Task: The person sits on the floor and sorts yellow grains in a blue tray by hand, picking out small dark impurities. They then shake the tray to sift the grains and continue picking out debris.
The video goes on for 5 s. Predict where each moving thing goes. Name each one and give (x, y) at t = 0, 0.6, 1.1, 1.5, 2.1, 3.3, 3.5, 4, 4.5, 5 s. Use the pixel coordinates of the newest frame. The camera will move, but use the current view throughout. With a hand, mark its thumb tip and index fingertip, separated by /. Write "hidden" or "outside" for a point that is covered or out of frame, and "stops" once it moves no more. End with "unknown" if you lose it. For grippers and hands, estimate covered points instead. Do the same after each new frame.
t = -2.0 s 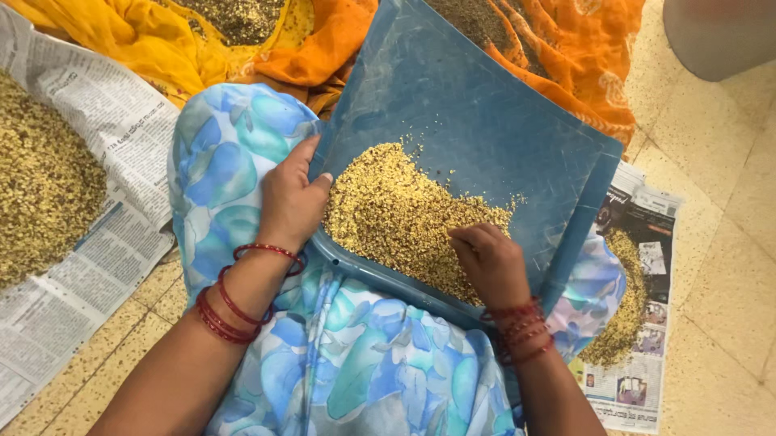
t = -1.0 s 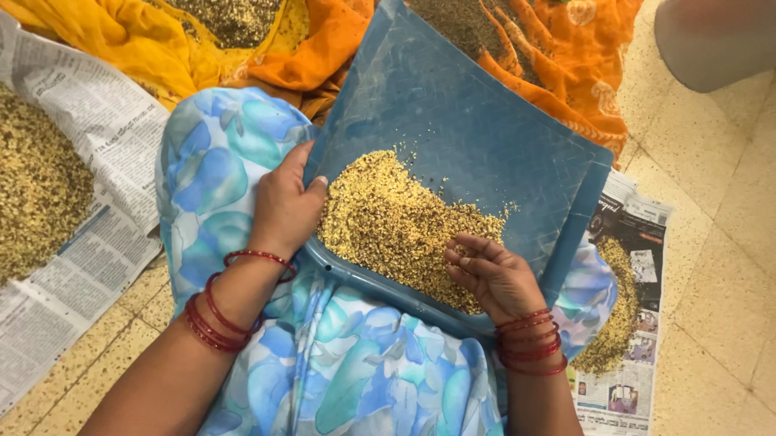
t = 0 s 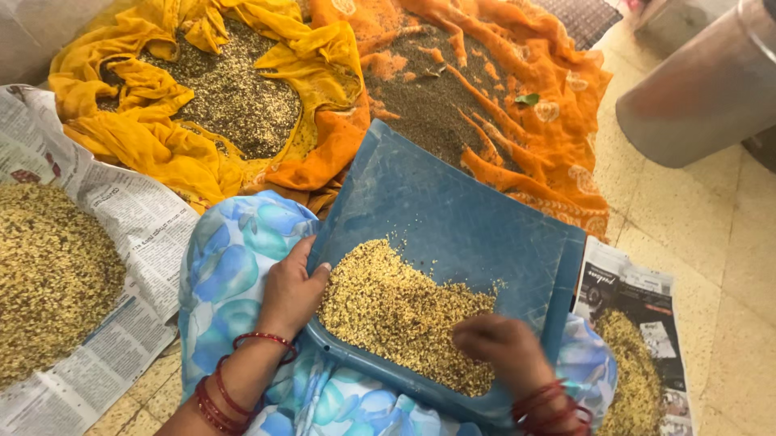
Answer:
left hand: (327, 266)/(321, 236) (328, 266)/(319, 238) (328, 262)/(314, 235) (328, 264)/(319, 238) (327, 260)/(316, 238) (347, 230)/(353, 210) (345, 229)/(349, 213) (343, 229)/(346, 216) (343, 229)/(348, 215) (349, 227)/(348, 199)
right hand: (461, 339)/(455, 332) (470, 299)/(458, 294) (602, 314)/(580, 265) (544, 309)/(544, 307) (544, 289)/(545, 289) (552, 288)/(551, 282) (551, 286)/(551, 280) (552, 286)/(550, 282) (553, 287)/(551, 285) (550, 285)/(548, 279)

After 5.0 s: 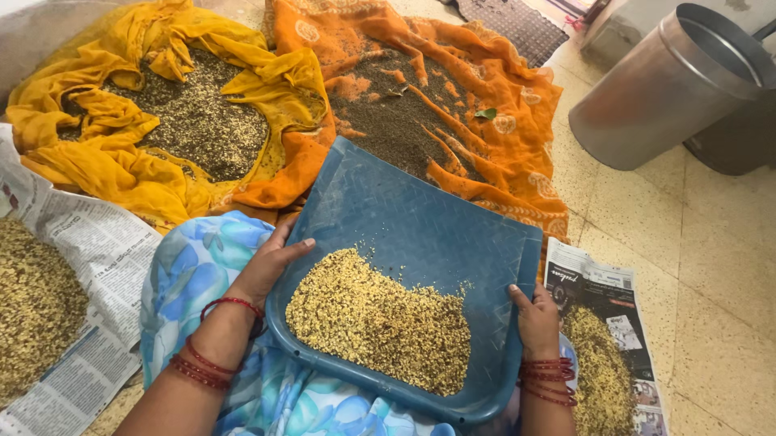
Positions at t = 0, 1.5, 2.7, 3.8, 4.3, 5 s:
small batch of yellow grains: (378, 322) (368, 325) (362, 324) (370, 325) stops
left hand: (312, 242)/(311, 216) (299, 211)/(330, 219) (302, 213)/(328, 227) (306, 216)/(328, 232) (306, 217)/(326, 234) (308, 217)/(328, 226)
right hand: (512, 287)/(510, 281) (416, 271)/(413, 259) (397, 260)/(399, 255) (441, 258)/(434, 249) (440, 258)/(437, 254) (445, 261)/(436, 257)

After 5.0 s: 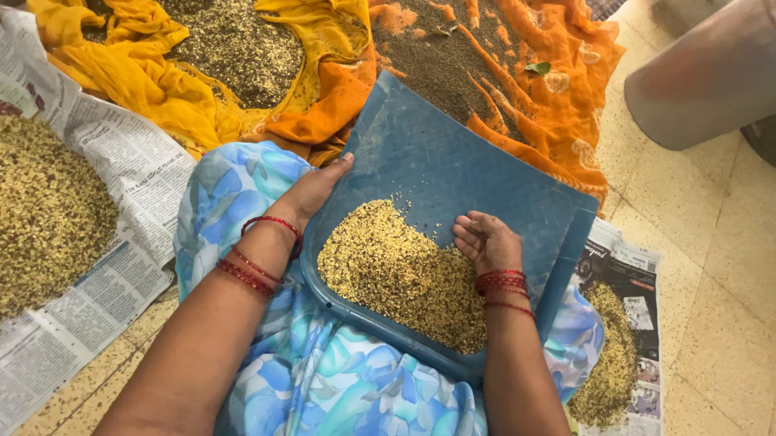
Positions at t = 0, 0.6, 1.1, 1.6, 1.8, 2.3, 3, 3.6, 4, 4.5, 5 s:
left hand: (350, 155)/(368, 168) (353, 156)/(363, 164) (352, 158)/(361, 166) (354, 158)/(354, 166) (352, 159)/(356, 166) (357, 164)/(342, 164) (353, 163)/(366, 174) (352, 163)/(364, 172) (355, 163)/(366, 175) (357, 162)/(361, 170) (360, 172)/(343, 166)
right hand: (483, 219)/(474, 215) (429, 233)/(430, 224) (435, 225)/(434, 206) (443, 235)/(431, 226) (442, 235)/(427, 224) (461, 232)/(449, 215) (495, 227)/(501, 224) (514, 223)/(520, 222) (519, 223)/(517, 217) (453, 207)/(457, 206) (456, 208)/(462, 211)

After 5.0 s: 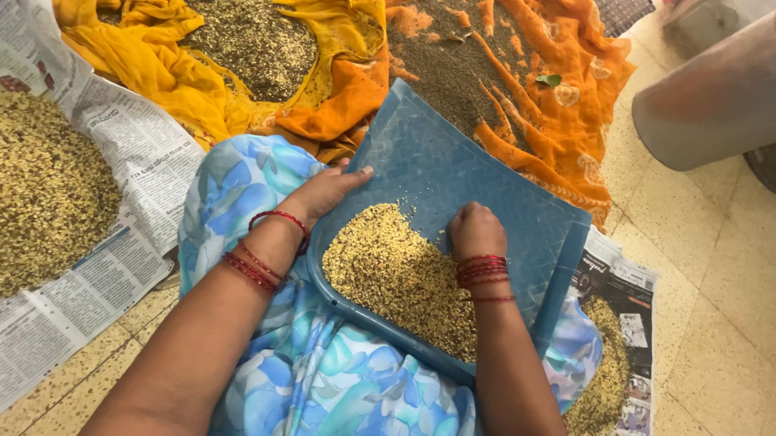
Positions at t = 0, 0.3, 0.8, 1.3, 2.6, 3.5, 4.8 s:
blue plastic winnowing tray: (444, 239) (443, 240) (444, 238) (449, 235) (454, 225) (432, 230) (434, 231)
small batch of yellow grains: (395, 276) (395, 278) (396, 276) (413, 278) (412, 270) (386, 261) (392, 264)
left hand: (368, 171)/(350, 164) (369, 175)/(367, 167) (368, 174)/(368, 171) (365, 165)/(381, 163) (334, 179)/(366, 179) (345, 176)/(364, 166) (349, 178)/(361, 161)
right hand: (461, 213)/(466, 216) (461, 215)/(464, 219) (468, 210)/(475, 214) (554, 295)/(559, 288) (544, 284)/(554, 282) (411, 287)/(414, 279) (384, 295)/(389, 267)

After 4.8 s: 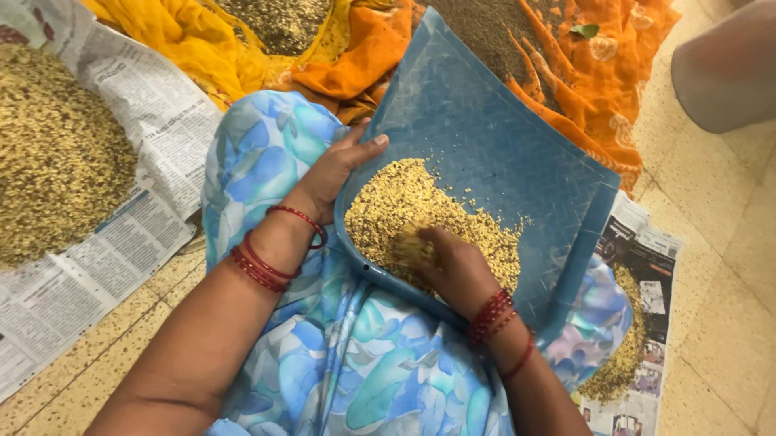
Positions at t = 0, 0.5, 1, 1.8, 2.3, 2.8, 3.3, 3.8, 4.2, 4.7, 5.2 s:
small batch of yellow grains: (424, 230) (423, 229) (430, 237) (434, 229) (426, 226) (434, 228) (428, 225) (437, 225) (440, 227) (440, 225) (444, 218)
right hand: (413, 262)/(418, 233) (412, 258)/(391, 251) (537, 223)/(531, 212) (394, 254)/(390, 217) (453, 236)/(442, 214) (499, 301)/(484, 293) (431, 211)/(423, 182) (493, 309)/(475, 304) (531, 240)/(534, 216) (462, 200)/(475, 192) (378, 235)/(367, 213)

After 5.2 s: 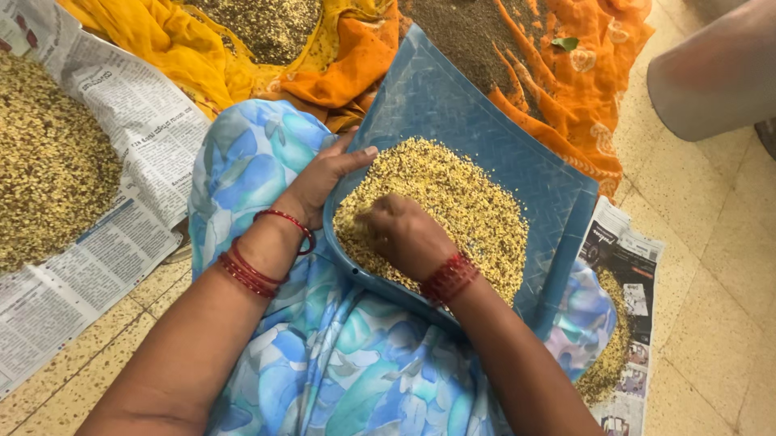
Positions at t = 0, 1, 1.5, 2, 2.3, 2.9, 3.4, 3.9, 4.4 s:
right hand: (367, 240)/(355, 219) (443, 285)/(417, 282) (402, 201)/(380, 174) (477, 237)/(485, 214) (382, 251)/(373, 228) (509, 284)/(498, 266) (501, 253)/(486, 243) (505, 266)/(487, 254) (508, 249)/(528, 235)

